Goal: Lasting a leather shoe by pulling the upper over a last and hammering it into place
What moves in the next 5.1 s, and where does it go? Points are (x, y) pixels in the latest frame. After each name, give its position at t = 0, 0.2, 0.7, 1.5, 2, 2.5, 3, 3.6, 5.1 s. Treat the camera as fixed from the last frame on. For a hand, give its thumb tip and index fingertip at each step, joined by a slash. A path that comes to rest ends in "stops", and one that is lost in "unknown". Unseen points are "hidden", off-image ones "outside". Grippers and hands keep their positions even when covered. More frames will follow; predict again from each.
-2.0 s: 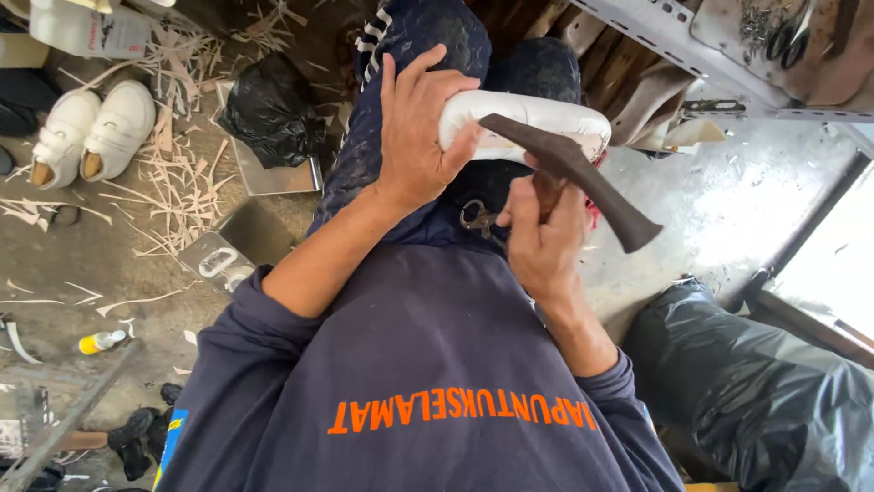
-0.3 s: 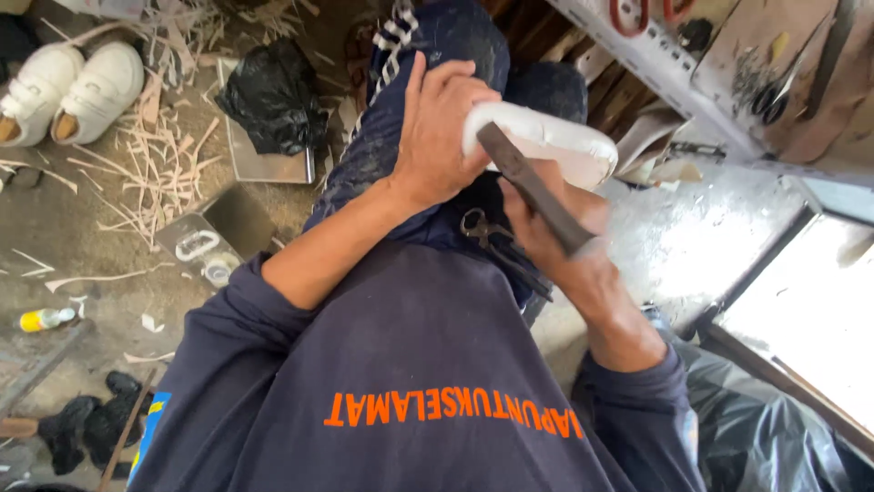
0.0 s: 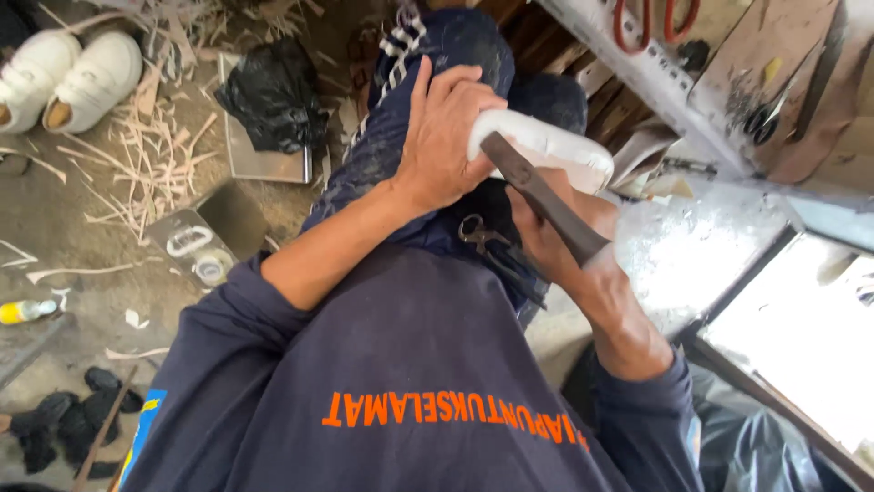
white leather shoe on wooden last: (544, 148) (544, 149) (530, 148) (518, 140) (532, 140) (515, 141) (527, 128) (533, 195) (537, 183)
cobbler's hammer: (544, 197) (536, 193) (597, 167) (588, 167) (680, 217) (593, 165) (572, 177) (653, 239) (643, 213)
left hand: (507, 141)/(500, 110) (505, 152)/(500, 108) (501, 127)/(510, 78) (457, 80)/(489, 32) (454, 79)/(491, 27) (447, 69)/(487, 18) (446, 35)/outside (599, 197)/(607, 134) (580, 205)/(568, 107)
right hand: (515, 192)/(531, 191) (516, 189)/(525, 170) (584, 175)/(582, 163) (554, 170)/(542, 170) (625, 197)/(605, 177) (559, 154)/(583, 139) (555, 170)/(558, 153) (633, 239)/(618, 251) (623, 216)/(616, 213)

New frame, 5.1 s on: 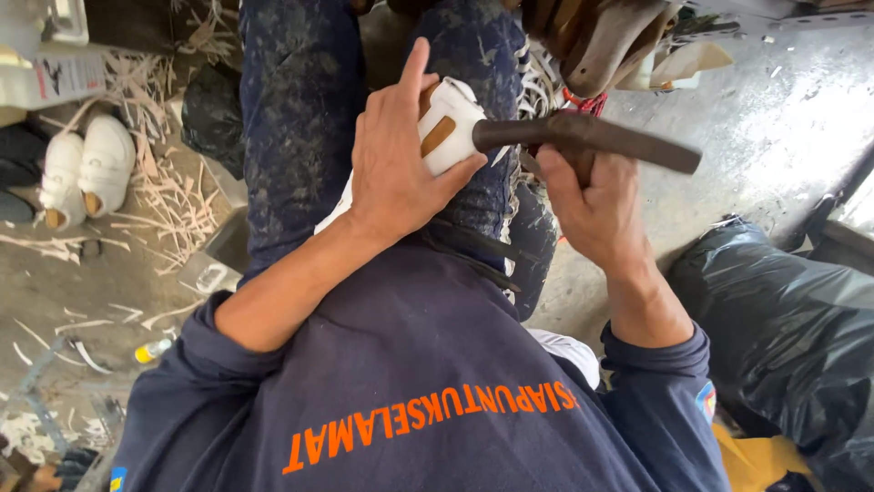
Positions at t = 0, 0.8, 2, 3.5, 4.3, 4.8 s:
white leather shoe on wooden last: (423, 150) (434, 161) (389, 182) (362, 203) (354, 177) (361, 185)
cobbler's hammer: (579, 139) (581, 132) (576, 234) (539, 175) (539, 202) (513, 133)
left hand: (491, 157)/(421, 44) (450, 208)/(458, 126) (425, 220)/(406, 155) (403, 240)/(366, 173) (394, 215)/(356, 148) (396, 223)/(363, 150)
right hand: (550, 153)/(549, 148) (558, 141)/(557, 150) (527, 240)/(548, 213) (516, 186)/(507, 186) (492, 208)/(508, 181) (485, 146)/(493, 144)

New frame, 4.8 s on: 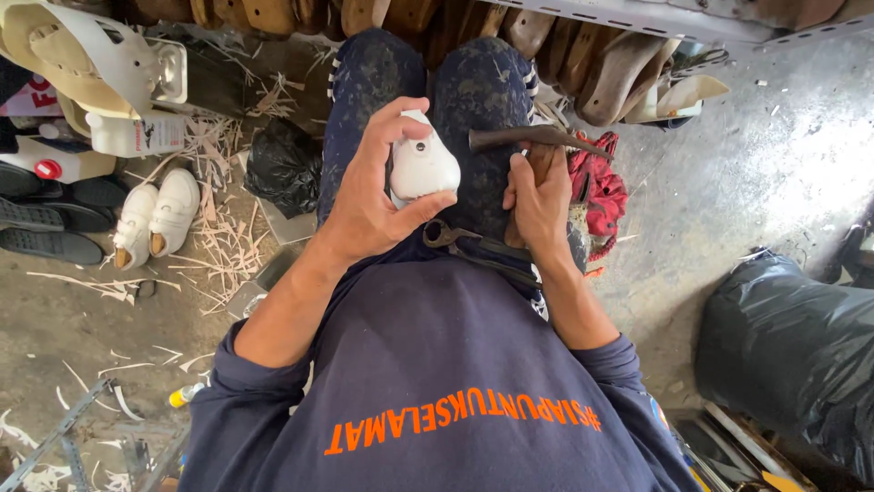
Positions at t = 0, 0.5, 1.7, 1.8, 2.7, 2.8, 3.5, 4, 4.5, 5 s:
white leather shoe on wooden last: (423, 164) (428, 169) (433, 169) (433, 173) (399, 160) (392, 174) (372, 179) (369, 172) (408, 175) (410, 175)
cobbler's hammer: (541, 142) (564, 159) (530, 226) (556, 216) (520, 186) (517, 189) (502, 208) (524, 155) (500, 118) (572, 86)
left hand: (451, 196)/(426, 135) (461, 200)/(443, 120) (461, 204)/(447, 131) (458, 202)/(445, 133) (413, 188)/(399, 132) (397, 194)/(385, 133) (372, 206)/(359, 153) (320, 104)/(357, 79) (404, 75)/(433, 80) (451, 136)/(428, 75)
right hand: (517, 154)/(523, 154) (535, 171)/(528, 182) (523, 212)/(522, 220) (522, 208)/(531, 197) (516, 211)/(496, 241) (493, 185)/(492, 235) (469, 209)/(473, 192) (503, 161)/(503, 147) (487, 127)/(490, 107) (548, 100)/(542, 125)

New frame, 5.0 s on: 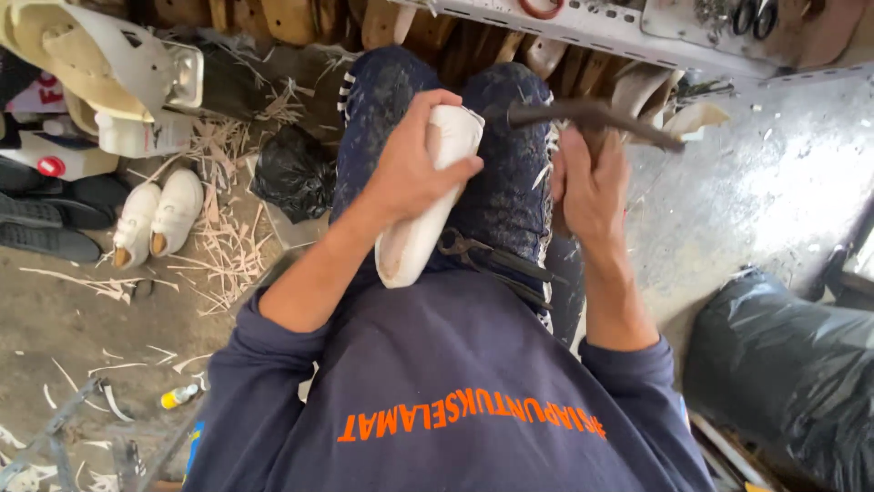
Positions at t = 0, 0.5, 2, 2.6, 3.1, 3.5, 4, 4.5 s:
white leather shoe on wooden last: (429, 195) (444, 205) (447, 144) (443, 164) (437, 154) (435, 153) (409, 148) (414, 148)
cobbler's hammer: (593, 120) (618, 222) (675, 18) stops
left hand: (471, 160)/(451, 100) (440, 146)/(448, 84) (436, 195)/(438, 173) (395, 124)/(464, 114) (372, 117)/(459, 103) (363, 122)/(441, 114) (401, 197)/(436, 151) (404, 180)/(432, 149)
right hand: (567, 131)/(559, 153) (581, 204)/(559, 263) (560, 29)/(546, 42) (507, 270)/(522, 264) (579, 254)/(575, 235) (560, 241)/(560, 219) (515, 209)/(520, 186) (515, 201)/(513, 184)

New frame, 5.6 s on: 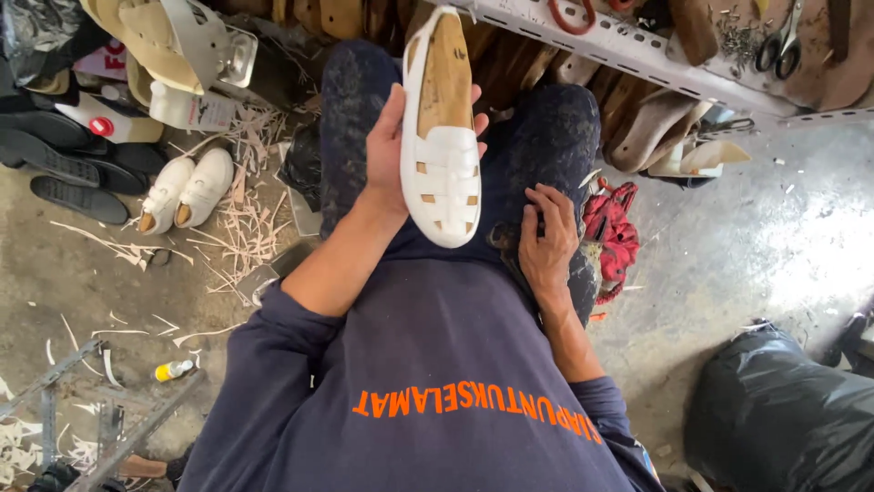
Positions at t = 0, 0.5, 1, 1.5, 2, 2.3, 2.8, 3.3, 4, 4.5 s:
white leather shoe on wooden last: (441, 130) (440, 133) (440, 134) (482, 131) (491, 121) (495, 132) (482, 135) (477, 130) (488, 129) (484, 122)
black-handled lasting pincers: (508, 249) (508, 249) (508, 249) (508, 249) (508, 249) (508, 249) (539, 271) (529, 193) (542, 239) (560, 214)
left hand: (393, 86)/(465, 77) (386, 92)/(465, 90) (386, 93)/(463, 91) (474, 234)/(474, 186) (535, 128)/(544, 98) (511, 142)/(524, 110) (491, 171)/(523, 114) (495, 168)/(517, 109) (511, 168)/(531, 101) (542, 123)/(534, 118)
right hand: (534, 203)/(530, 190) (535, 204)/(529, 192) (534, 204)/(529, 191) (546, 166)/(568, 123) (560, 142)/(569, 117) (559, 163)/(578, 129) (540, 262)/(524, 259) (535, 214)/(543, 185) (544, 251)/(546, 227) (539, 231)/(540, 219)

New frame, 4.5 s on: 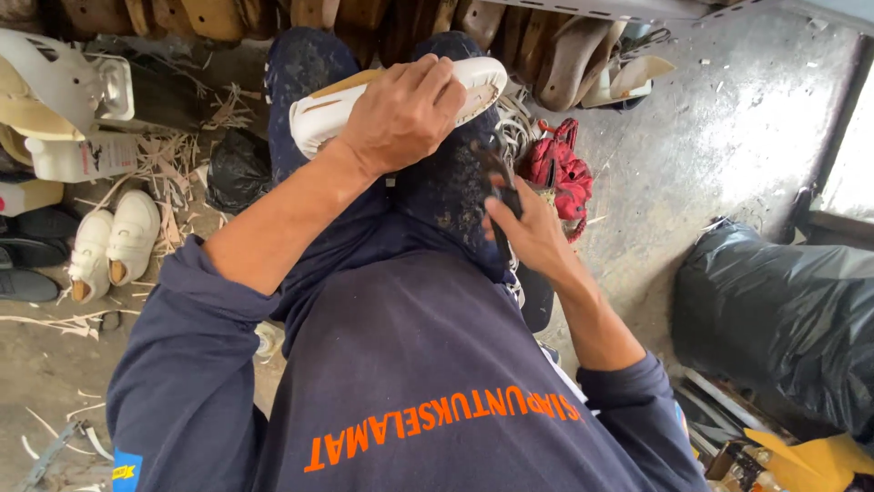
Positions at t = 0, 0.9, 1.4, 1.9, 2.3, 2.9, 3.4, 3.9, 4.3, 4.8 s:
black-handled lasting pincers: (500, 184) (488, 175) (485, 168) (449, 170) (438, 184) (452, 201) (441, 166) (436, 140) (440, 104) (439, 100)
left hand: (460, 90)/(450, 87) (419, 150)/(443, 83) (425, 151)/(436, 86) (407, 153)/(422, 79) (415, 153)/(421, 85) (423, 136)/(425, 74) (431, 141)/(434, 75) (432, 128)/(425, 85) (435, 115)/(435, 66) (437, 114)/(437, 65)
right hand: (488, 202)/(487, 188) (488, 199)/(497, 184) (505, 186)/(519, 169) (501, 200)/(492, 150) (492, 207)/(499, 192) (478, 207)/(487, 199) (475, 185)/(477, 157) (470, 171)/(472, 162) (468, 150)/(467, 148) (466, 151)/(465, 146)

